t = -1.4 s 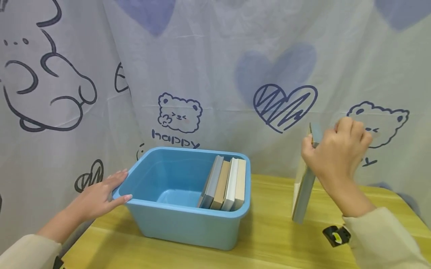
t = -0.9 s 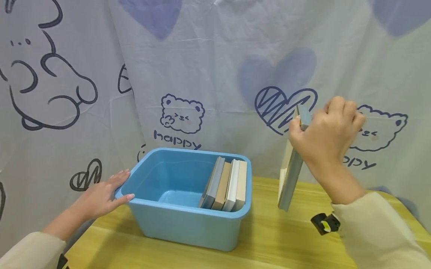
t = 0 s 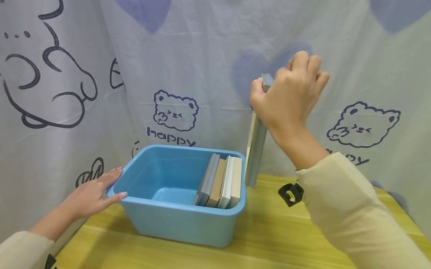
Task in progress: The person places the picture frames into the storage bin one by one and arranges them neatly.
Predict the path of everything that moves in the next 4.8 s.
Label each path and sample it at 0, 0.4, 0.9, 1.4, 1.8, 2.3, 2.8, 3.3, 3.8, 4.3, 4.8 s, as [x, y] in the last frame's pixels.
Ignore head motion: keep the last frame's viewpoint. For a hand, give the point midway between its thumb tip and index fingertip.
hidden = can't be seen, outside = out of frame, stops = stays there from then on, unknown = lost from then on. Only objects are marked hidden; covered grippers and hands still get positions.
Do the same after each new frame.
gray-blue picture frame: [257, 134] [237, 129] [219, 136] [207, 139] [200, 144] [202, 159] [201, 167] [199, 172] stops
right hand: [264, 85] [246, 82] [224, 92] [216, 98] [212, 106] [216, 125] [214, 134] [206, 152] [205, 166] [203, 171] [202, 175]

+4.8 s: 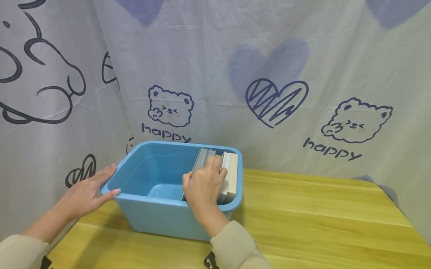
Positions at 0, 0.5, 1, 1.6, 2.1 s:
left hand: [122, 176] [122, 177] [121, 172] [147, 174] [197, 187]
right hand: [198, 171] [193, 176] [193, 175] [225, 193] [266, 201]

